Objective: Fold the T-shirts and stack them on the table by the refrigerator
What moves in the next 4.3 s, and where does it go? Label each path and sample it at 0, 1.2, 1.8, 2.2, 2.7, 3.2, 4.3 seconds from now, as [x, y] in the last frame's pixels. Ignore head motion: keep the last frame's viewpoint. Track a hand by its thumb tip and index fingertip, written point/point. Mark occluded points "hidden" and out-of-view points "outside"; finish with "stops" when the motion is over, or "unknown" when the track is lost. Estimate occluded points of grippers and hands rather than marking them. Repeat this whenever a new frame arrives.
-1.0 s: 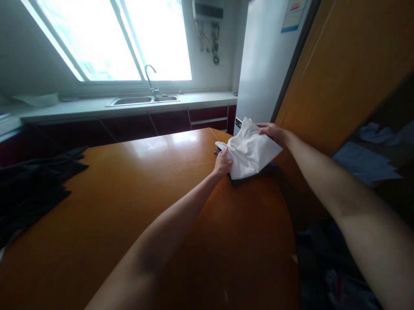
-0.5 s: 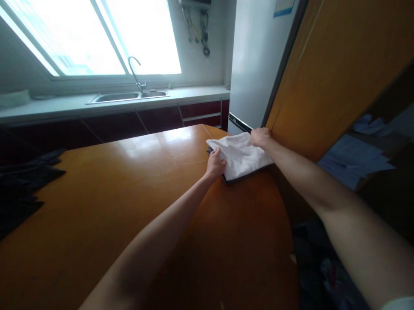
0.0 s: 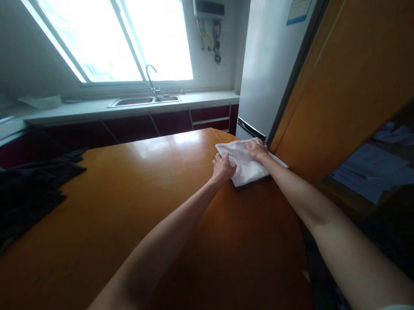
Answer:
folded white T-shirt: [247, 162] [246, 161] [251, 169] stops
left hand: [232, 162]/[228, 151] [245, 182]/[242, 169] [133, 254]/[133, 232] unknown
right hand: [246, 144]/[250, 140] [251, 147]/[248, 142] [160, 230]/[165, 212] [153, 252]/[162, 227] stops

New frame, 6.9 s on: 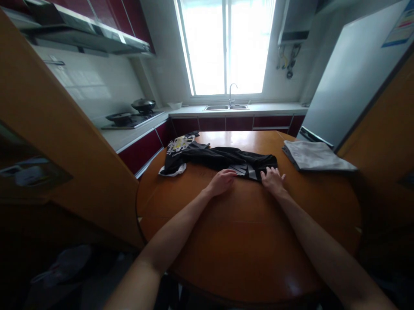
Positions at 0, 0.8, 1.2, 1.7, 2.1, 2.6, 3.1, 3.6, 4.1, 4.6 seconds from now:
black Nike T-shirt: [226, 158] [230, 160] [241, 158] [244, 159] [243, 165] [233, 164] [234, 162] [234, 162] [237, 162] [235, 168]
left hand: [231, 179]/[237, 176] [204, 170]/[205, 164] [208, 167]/[207, 161] [217, 172]/[217, 172] [221, 173]/[223, 170] [200, 167]/[200, 164] [211, 170]/[212, 167] [223, 183]/[225, 171] [220, 169]/[221, 170] [221, 175]/[222, 172]
right hand: [261, 171]/[263, 170] [249, 180]/[251, 180] [258, 177]/[262, 169] [249, 177]/[253, 170] [252, 177]/[254, 169] [253, 176]/[256, 169] [264, 177]/[260, 176] [260, 179]/[261, 176] [275, 170]/[274, 165] [256, 179]/[255, 178]

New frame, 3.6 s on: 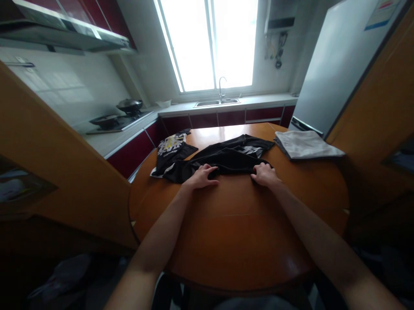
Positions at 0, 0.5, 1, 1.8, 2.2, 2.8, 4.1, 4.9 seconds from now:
black Nike T-shirt: [226, 158] [229, 157] [227, 164] [231, 165] [233, 162] [237, 169] [245, 170] [245, 172]
left hand: [217, 180]/[218, 167] [212, 166]/[213, 166] [214, 171]/[215, 169] [212, 172]/[213, 165] [243, 199]/[248, 186] [225, 168]/[228, 170] [224, 173]/[227, 165] [226, 176]/[229, 171]
right hand: [253, 172]/[254, 169] [267, 162]/[266, 157] [249, 172]/[248, 172] [264, 162]/[269, 168] [267, 177]/[266, 176] [276, 167]/[273, 162] [316, 193]/[306, 182] [308, 200]/[303, 197]

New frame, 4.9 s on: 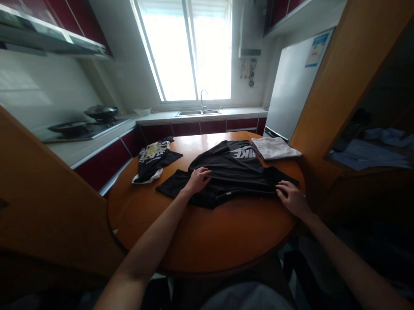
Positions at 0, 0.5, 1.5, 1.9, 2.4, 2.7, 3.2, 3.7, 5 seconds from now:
black Nike T-shirt: [228, 172] [229, 171] [225, 190] [226, 193] [221, 186] [220, 186] [219, 186] [219, 179] [220, 172]
left hand: [211, 178]/[213, 173] [213, 199]/[218, 199] [194, 174]/[195, 170] [215, 159]/[213, 159] [195, 147]/[192, 143] [191, 150]/[190, 146] [200, 149]/[198, 146] [207, 149]/[204, 145] [221, 193]/[221, 181]
right hand: [278, 190]/[275, 189] [271, 185]/[267, 188] [254, 183]/[252, 177] [236, 158]/[236, 157] [236, 146]/[236, 145] [235, 148]/[238, 146] [229, 146]/[233, 143] [221, 146]/[222, 143] [226, 179]/[224, 172]

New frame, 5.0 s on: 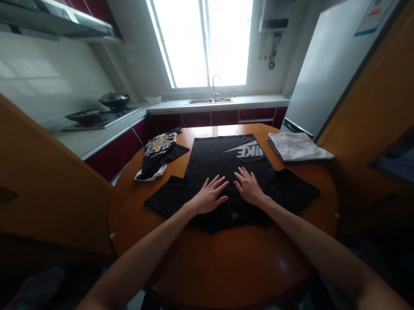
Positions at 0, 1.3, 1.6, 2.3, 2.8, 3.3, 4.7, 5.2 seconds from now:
left hand: [229, 202]/[230, 185] [217, 197]/[217, 181] [213, 189]/[211, 176] [213, 191]/[210, 178] [213, 191]/[210, 179] [222, 196]/[222, 181] [228, 204]/[229, 186] unknown
right hand: [236, 183]/[235, 175] [240, 182]/[242, 172] [243, 178]/[245, 169] [244, 179]/[246, 170] [242, 180]/[244, 171] [240, 183]/[242, 173] [240, 183]/[243, 173] unknown

